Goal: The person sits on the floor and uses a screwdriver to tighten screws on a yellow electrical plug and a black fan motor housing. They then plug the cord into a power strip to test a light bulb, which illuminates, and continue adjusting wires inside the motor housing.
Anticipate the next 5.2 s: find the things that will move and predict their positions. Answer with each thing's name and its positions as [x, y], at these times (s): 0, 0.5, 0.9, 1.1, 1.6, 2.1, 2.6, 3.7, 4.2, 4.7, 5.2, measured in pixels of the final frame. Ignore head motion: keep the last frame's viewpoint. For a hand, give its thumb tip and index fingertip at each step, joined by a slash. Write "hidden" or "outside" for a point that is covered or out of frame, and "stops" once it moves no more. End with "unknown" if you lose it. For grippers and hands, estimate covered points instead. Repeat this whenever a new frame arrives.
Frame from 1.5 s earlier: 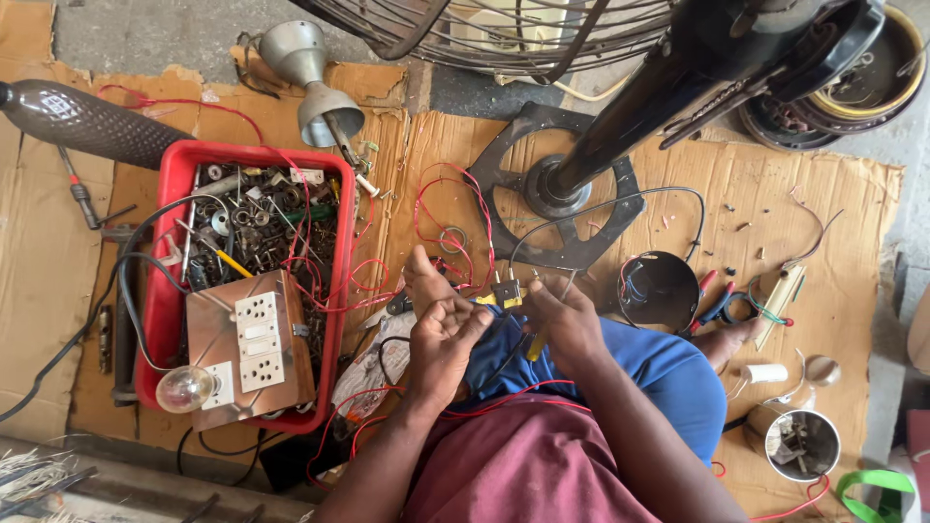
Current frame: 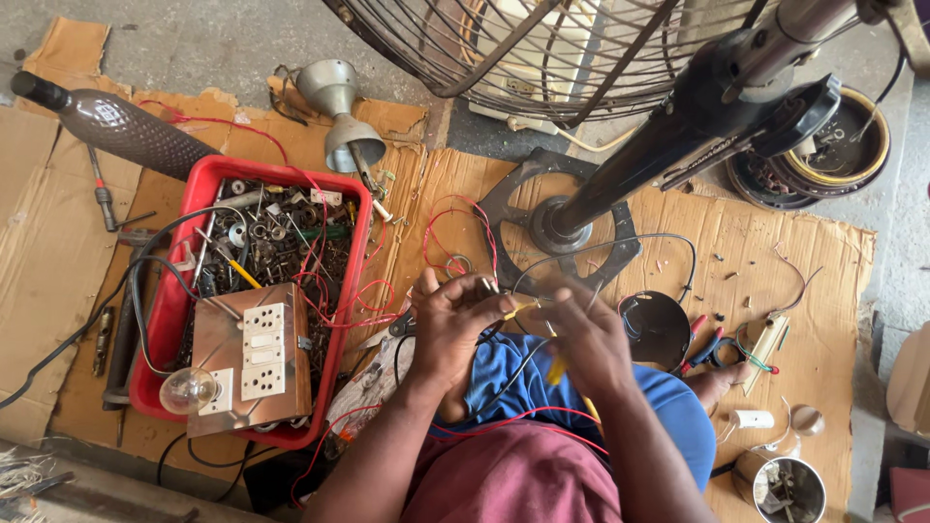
black two-pin plug with cord: [490, 295] [524, 314] [537, 323] [542, 322] [548, 318] [553, 324] [558, 334] [534, 347] [546, 344] [537, 343] [529, 331]
yellow-handled screwdriver: [567, 349] [561, 360] [558, 360] [559, 358] [564, 359] [565, 366] [577, 375] [569, 383] [578, 380] [567, 380] [557, 379]
yellow tie strip: [516, 309] [515, 315] [514, 319] [522, 318] [521, 336] [522, 341] [526, 345] [513, 333] [520, 337] [518, 331] [509, 333]
left hand: [510, 300]/[502, 278] [507, 316]/[508, 299] [503, 311]/[495, 313] [510, 320]/[519, 307] [531, 335]/[534, 324] [530, 347]/[526, 343] [532, 367]/[532, 346] [514, 342]/[516, 318] [528, 350]/[523, 334] [508, 326]/[509, 332] [500, 321]/[509, 320]
right hand: [560, 300]/[546, 289] [536, 325]/[531, 298] [547, 329]/[538, 305] [555, 321]/[549, 285] [551, 305]/[537, 292] [548, 322]/[537, 293] [550, 356]/[552, 316] [531, 368]/[534, 325] [539, 363]/[537, 337] [534, 354]/[534, 335] [540, 334]/[529, 313]

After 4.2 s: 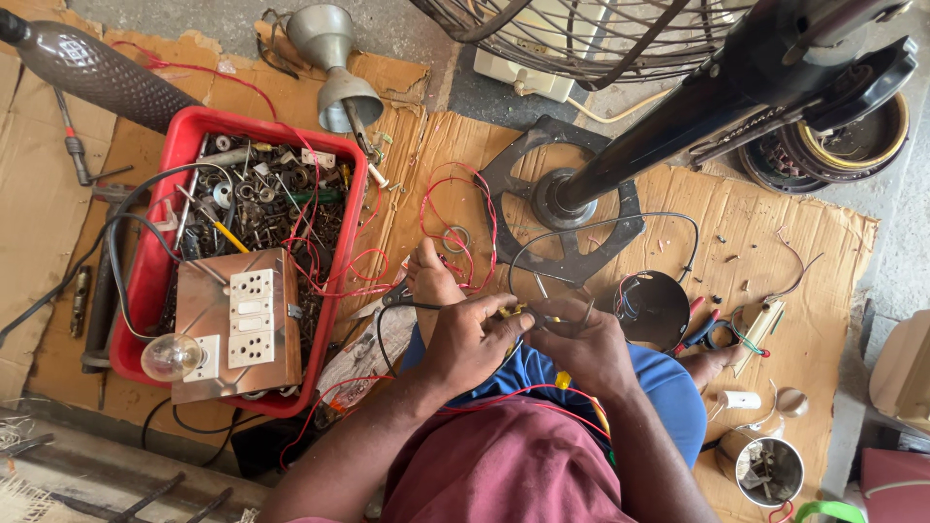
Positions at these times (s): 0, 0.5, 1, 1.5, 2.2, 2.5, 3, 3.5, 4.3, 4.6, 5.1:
black two-pin plug with cord: [541, 318] [531, 316] [524, 304] [568, 299] [508, 281] [485, 273] [489, 283] [480, 273] [478, 287] stops
yellow-handled screwdriver: [571, 356] [560, 355] [549, 354] [587, 353] [559, 358] [542, 350] [537, 317] [545, 308] [522, 315] [516, 317] [518, 305]
yellow tie strip: [513, 309] [511, 304] [502, 306] [413, 195] [478, 189] stops
left hand: [523, 323]/[517, 306] [502, 298]/[503, 304] [494, 293]/[504, 291] [403, 188]/[405, 182] [509, 290]/[510, 265] [489, 285]/[481, 249] [498, 301]/[481, 270] [472, 273]/[473, 261] [486, 296]/[488, 288] [488, 297]/[484, 287] [491, 290]/[487, 281]
right hand: [532, 337]/[531, 310] [528, 327]/[528, 308] [536, 307]/[525, 286] [597, 307]/[576, 282] [545, 311]/[526, 300] [539, 327]/[521, 306] [541, 323]/[537, 311] [557, 314]/[549, 303] [528, 319]/[526, 309] [525, 318]/[523, 353] [522, 317]/[518, 311]

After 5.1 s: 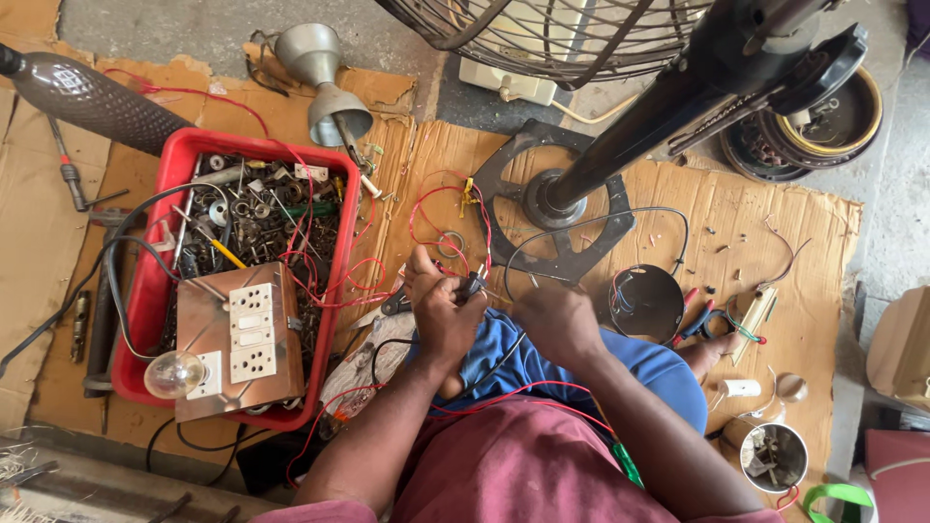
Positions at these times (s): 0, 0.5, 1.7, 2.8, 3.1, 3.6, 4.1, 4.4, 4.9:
black two-pin plug with cord: [469, 288] [472, 286] [483, 296] [490, 299] [493, 303] [489, 300] [495, 299] stops
yellow-handled screwdriver: [514, 304] [519, 306] [526, 298] [541, 309] [540, 309] [534, 287] [536, 294] [549, 296] [540, 285]
left hand: [487, 290]/[482, 282] [486, 291]/[483, 282] [472, 286]/[484, 287] [479, 296]/[488, 296] [481, 300]/[496, 295] [481, 292]/[496, 281] [481, 298]/[499, 282] [483, 292]/[504, 287] [481, 282]/[508, 289]
right hand: [519, 315]/[515, 309] [520, 324]/[521, 329] [528, 294]/[526, 297] [544, 323]/[536, 320] [545, 318]/[539, 307] [501, 323]/[523, 272] [504, 320]/[502, 288] [515, 314]/[509, 282] [510, 289]/[499, 280]

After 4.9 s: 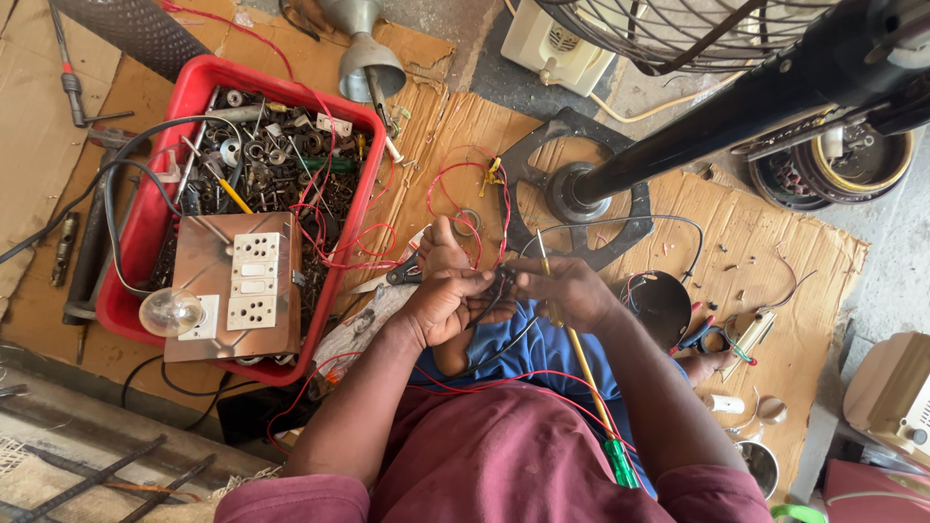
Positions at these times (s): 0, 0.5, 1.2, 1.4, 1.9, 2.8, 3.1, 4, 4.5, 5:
black two-pin plug with cord: [506, 282] [506, 279] [511, 279] [502, 283] [509, 277] [517, 272] [517, 270] [523, 279] [533, 276] [548, 276]
yellow-handled screwdriver: [549, 279] [552, 282] [554, 278] [549, 279] [536, 279] [559, 307] [552, 311] [550, 318] [548, 316] [551, 323]
left hand: [492, 267]/[517, 279] [490, 266]/[513, 281] [498, 273]/[515, 277] [496, 257]/[516, 272] [504, 258]/[514, 264] [493, 260]/[505, 256] [500, 278]/[506, 261] [509, 257]/[519, 272] [508, 268]/[509, 284] [531, 303]/[526, 300]
right hand: [519, 279]/[508, 268] [519, 267]/[501, 265] [520, 281]/[507, 263] [515, 298]/[508, 262] [511, 297]/[508, 272] [537, 271]/[528, 264] [545, 272]/[532, 266] [546, 274]/[523, 271] [557, 275]/[532, 262] [574, 277]/[534, 263]

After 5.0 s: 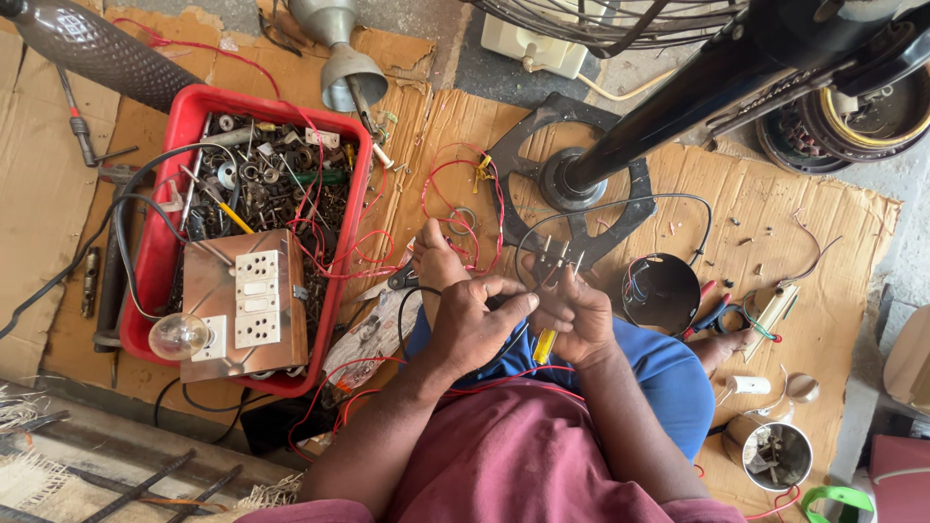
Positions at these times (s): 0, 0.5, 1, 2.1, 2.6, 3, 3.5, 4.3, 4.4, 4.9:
black two-pin plug with cord: [548, 269] [555, 267] [526, 271] [514, 273] [503, 267] [484, 250] [485, 248] [503, 258] [507, 253] [510, 248]
yellow-handled screwdriver: [555, 317] [562, 317] [556, 316] [557, 321] [563, 299] [541, 329] [531, 321] [557, 296] [555, 294] [559, 279]
left hand: [530, 299]/[526, 296] [489, 267]/[500, 267] [491, 281]/[504, 247] [510, 286]/[513, 252] [509, 278]/[510, 264] [473, 239]/[481, 240] [487, 244]/[491, 232] [497, 252]/[507, 226] [496, 253]/[507, 228] [504, 249]/[519, 227]
right hand: [573, 268]/[532, 257] [582, 268]/[552, 254] [548, 275]/[542, 273] [523, 284]/[530, 277] [527, 290]/[515, 272] [499, 279]/[510, 260] [498, 277]/[504, 285] [512, 275]/[516, 255] [507, 281]/[519, 253] [516, 266]/[524, 246]

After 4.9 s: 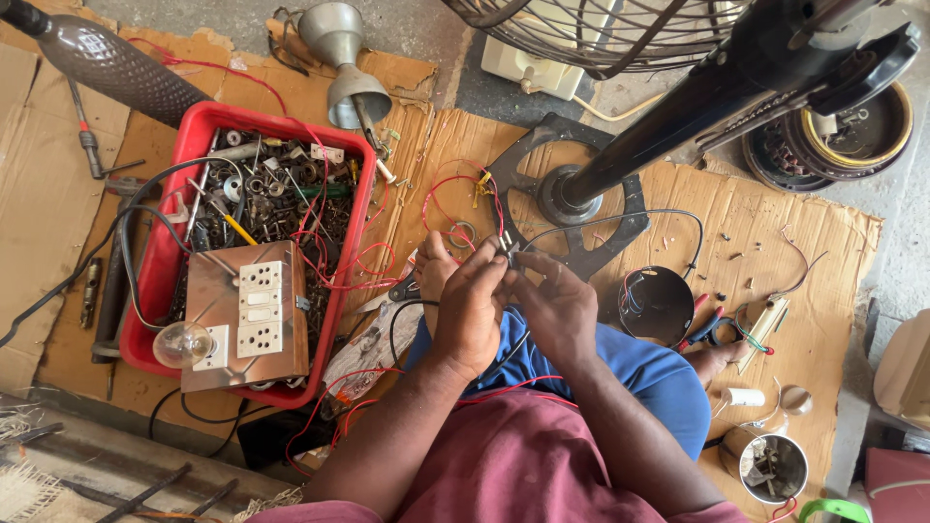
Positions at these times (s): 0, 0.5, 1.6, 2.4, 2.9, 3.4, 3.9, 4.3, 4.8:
black two-pin plug with cord: [507, 260] [527, 274] [522, 291] [515, 290] [520, 269] [521, 259] [549, 272] [523, 285] [519, 286]
yellow-handled screwdriver: [555, 291] [554, 322] [555, 341] [550, 328] [552, 326] [554, 323] [556, 321] [536, 335] [531, 337]
left hand: [501, 260]/[516, 240] [512, 275]/[517, 252] [518, 280]/[520, 270] [500, 305]/[521, 285] [512, 288]/[524, 268] [497, 252]/[524, 263] [494, 288]/[495, 260] [473, 282]/[475, 275] [472, 289]/[475, 273]
right hand: [513, 278]/[520, 258] [548, 276]/[536, 266] [552, 297]/[549, 313] [528, 287]/[533, 281] [531, 283]/[538, 265] [516, 270]/[523, 257] [566, 268]/[543, 277] [540, 280]/[520, 294] [538, 280]/[519, 290]

